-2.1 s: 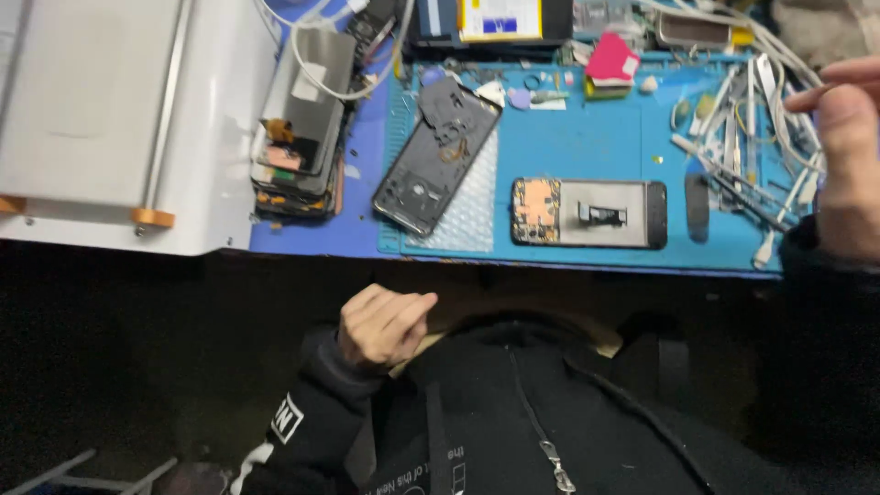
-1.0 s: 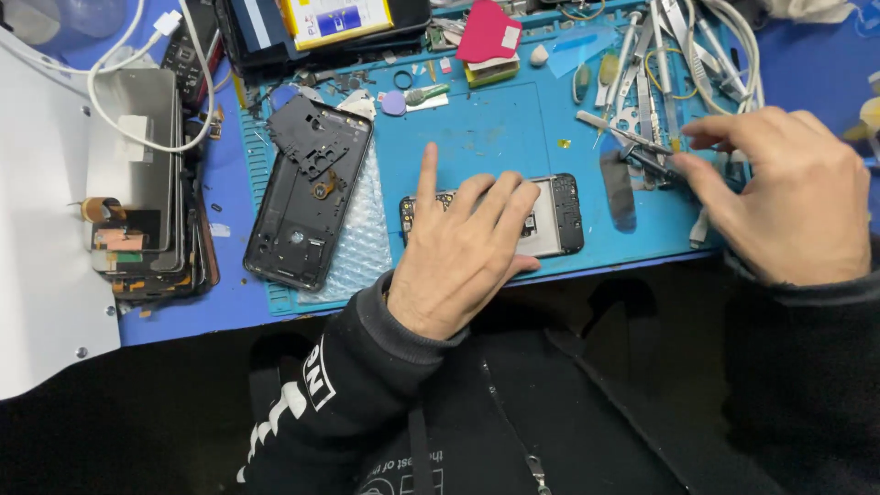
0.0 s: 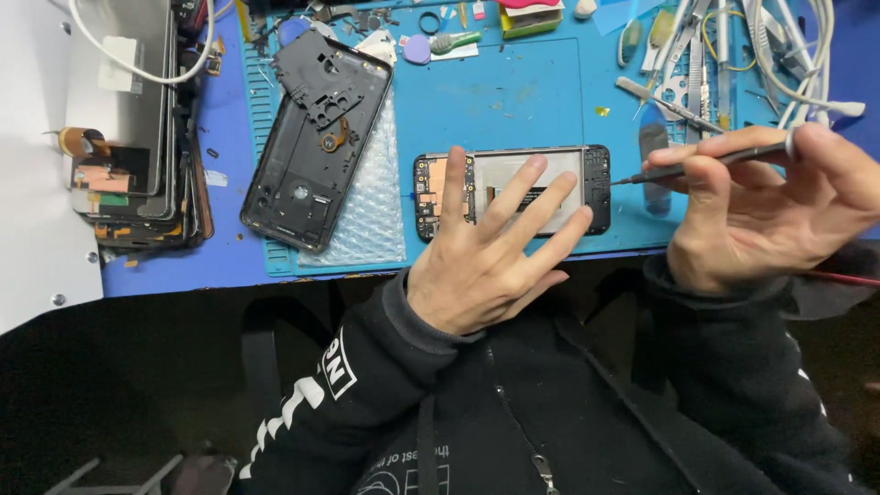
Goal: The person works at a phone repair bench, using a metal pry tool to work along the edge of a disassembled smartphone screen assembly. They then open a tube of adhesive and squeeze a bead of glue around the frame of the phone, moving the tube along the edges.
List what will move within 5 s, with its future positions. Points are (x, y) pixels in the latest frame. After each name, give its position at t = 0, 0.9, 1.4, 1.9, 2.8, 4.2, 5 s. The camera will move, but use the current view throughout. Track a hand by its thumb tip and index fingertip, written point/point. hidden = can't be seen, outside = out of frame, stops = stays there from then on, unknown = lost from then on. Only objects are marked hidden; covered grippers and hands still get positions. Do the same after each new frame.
dark precision screwdriver: (704, 164) (659, 159) (653, 150) (640, 154) hidden (643, 157) (661, 151)
left hand: (564, 279)/(584, 216) (595, 265)/(598, 221) (656, 171)/(656, 135) (632, 174)/(646, 139) (648, 178)/(680, 108) (594, 174)/(594, 172) (593, 168)/(594, 168)
right hand: (699, 160)/(798, 143) (668, 172)/(743, 151) (677, 141)/(726, 133) (669, 132)/(705, 128) (666, 133)/(705, 108) (682, 134)/(717, 93) (683, 136)/(722, 82)

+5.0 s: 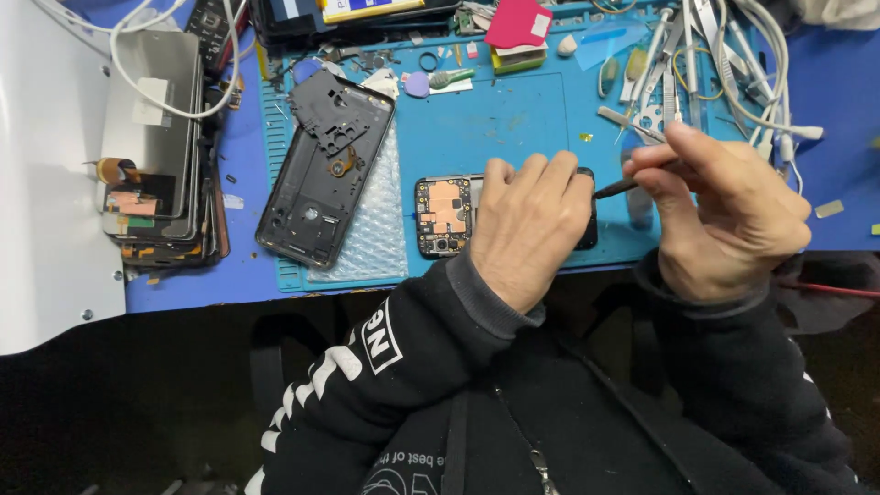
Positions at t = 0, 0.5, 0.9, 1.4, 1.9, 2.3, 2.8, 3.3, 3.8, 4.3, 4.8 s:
dark precision screwdriver: (630, 183) (675, 173) (718, 160) (626, 158) (651, 187) stops
metal pry tool: (652, 135) (652, 135) (652, 135) (652, 135) (652, 135) (659, 142) (775, 113) (700, 242) (691, 265) (673, 257) (664, 334)
left hand: (573, 199)/(573, 199) (572, 201)/(567, 206) (569, 211)/(563, 216) (297, 196)/(285, 200) (436, 246)/(438, 219) (566, 260)/(552, 191) (568, 267)/(552, 180) (563, 265)/(555, 181) (562, 264)/(556, 180) (562, 266)/(556, 182) (559, 272)/(555, 188)
right hand: (649, 169)/(674, 124) (680, 181)/(747, 137) (706, 193)/(759, 141) (654, 186)/(641, 161) (718, 185)/(712, 158) (677, 160)/(678, 132) (753, 175)/(744, 157) (643, 251)/(685, 214) (615, 262)/(635, 246) (606, 257)/(631, 237) (595, 274)/(618, 265)

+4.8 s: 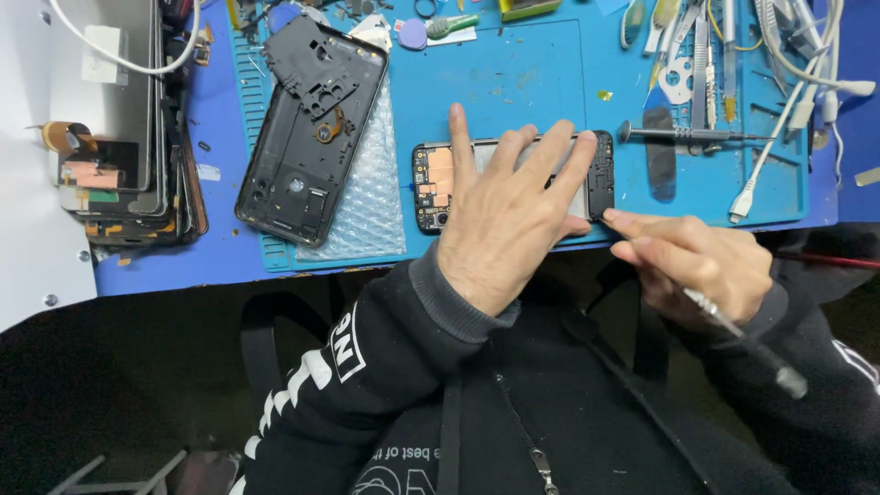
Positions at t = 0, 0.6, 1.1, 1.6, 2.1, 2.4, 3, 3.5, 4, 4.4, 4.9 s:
metal pry tool: (704, 304) (714, 363) (718, 184) (721, 77) (695, 92) (678, 78) (678, 78) (678, 78) (678, 78) (678, 78) (701, 86)
small black speaker cover: (601, 176) (622, 187) (462, 137) (285, 82) (295, 70) stops
left hand: (581, 231)/(588, 133) (602, 187)/(620, 132) (298, 112)/(302, 70) (282, 122)/(277, 94) (548, 244)/(531, 146) (555, 238)/(538, 143) (552, 239)/(537, 139) (552, 242)/(539, 141) (551, 232)/(551, 133) (552, 234)/(554, 136) (555, 239)/(559, 135)
right hand: (623, 234)/(655, 226) (629, 268)/(663, 271) (774, 173)/(777, 155) (756, 107)/(753, 82) (730, 147)/(724, 125) (640, 158)/(613, 141) (629, 162)/(606, 143) (640, 167)/(616, 148) (705, 153)/(706, 147) (741, 111)/(737, 99) (716, 107)/(726, 86)

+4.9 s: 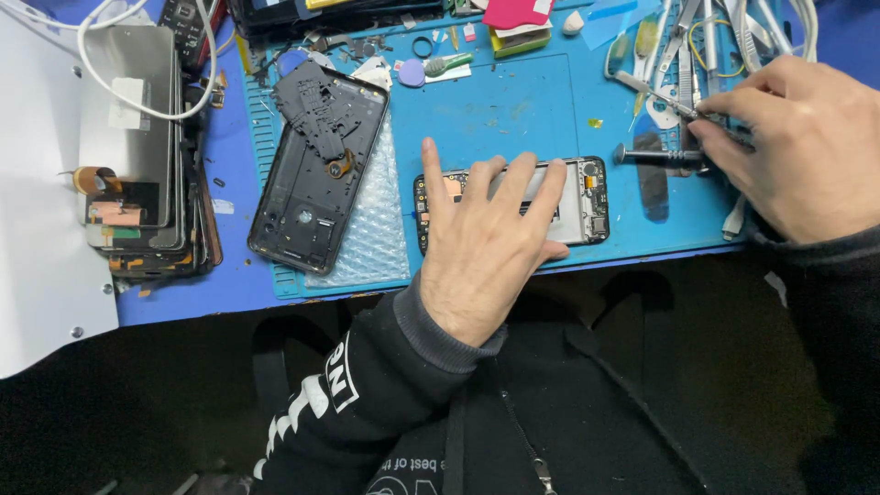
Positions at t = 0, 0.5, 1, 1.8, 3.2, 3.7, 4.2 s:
metal pry tool: (687, 113) (787, 159) (715, 86) (702, 103) (692, 102) (695, 101) (699, 114)
left hand: (560, 259)/(558, 162) (584, 259)/(561, 158) stops
right hand: (708, 129)/(715, 109) (700, 166)/(724, 131) (668, 130)/(686, 103) (656, 136)/(690, 108) (654, 138)/(679, 100) (655, 139)/(679, 101) (657, 147)/(689, 117)

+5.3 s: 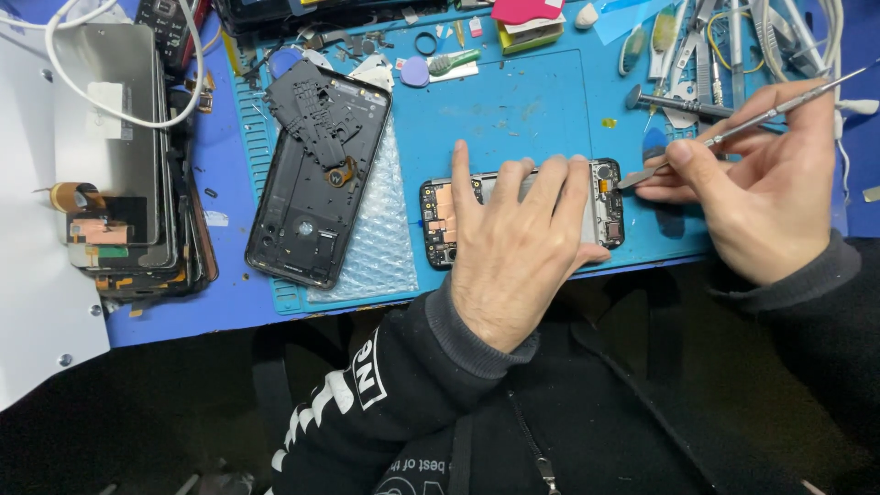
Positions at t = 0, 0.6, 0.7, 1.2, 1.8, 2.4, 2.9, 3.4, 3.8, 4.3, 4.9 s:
phone mid-frame with circuit board: (523, 213) (523, 213) (523, 213) (523, 213) (523, 213) (523, 213) (519, 210) (517, 210) (520, 212) (526, 212) (553, 196)
metal pry tool: (736, 131) (731, 136) (732, 133) (733, 126) (820, 93) (752, 81) (727, 81) stops
left hand: (603, 263)/(579, 158) (601, 264)/(577, 160) (602, 264)/(579, 159) (601, 264)/(581, 159) (602, 255)/(614, 175) (501, 266)/(481, 178) (521, 283)/(514, 182) (571, 313)/(582, 205) (569, 311)/(582, 208) (556, 301)/(576, 229) (545, 336)/(538, 330)
right hand: (682, 147)/(736, 111) (680, 154)/(733, 120) (676, 153)/(728, 125) (679, 150)/(712, 118) (782, 119)/(816, 54) (808, 121)/(820, 108) (595, 266)/(588, 153) (591, 260)/(606, 148) (600, 263)/(633, 149) (618, 264)/(683, 146) (651, 260)/(751, 129)

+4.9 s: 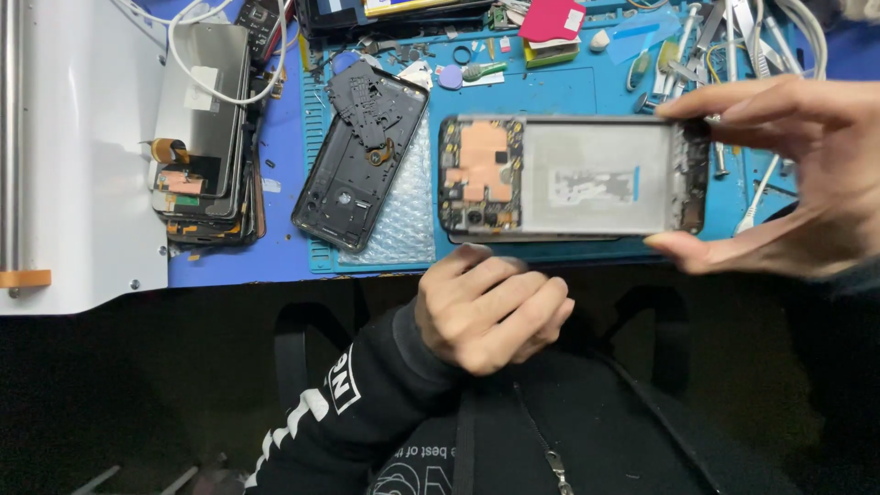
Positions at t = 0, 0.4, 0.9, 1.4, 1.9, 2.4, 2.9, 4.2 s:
phone mid-frame with circuit board: (573, 176) (651, 95) (565, 163) (571, 154) (569, 165) (561, 165) (564, 163) (736, 105)
left hand: (562, 290)/(555, 280) (502, 219)/(470, 149) (475, 179)/(463, 114) (403, 160)/(453, 107) (501, 203)/(444, 92) (472, 173)/(441, 88) (519, 211)/(436, 80) (502, 224)/(462, 119)
right hand: (661, 234)/(738, 104) (750, 176)/(756, 94) (695, 110)/(628, 142) (706, 114)/(652, 136) (701, 124)/(654, 145) (696, 131)/(650, 148) (665, 149)/(640, 140) (740, 191)/(764, 86)

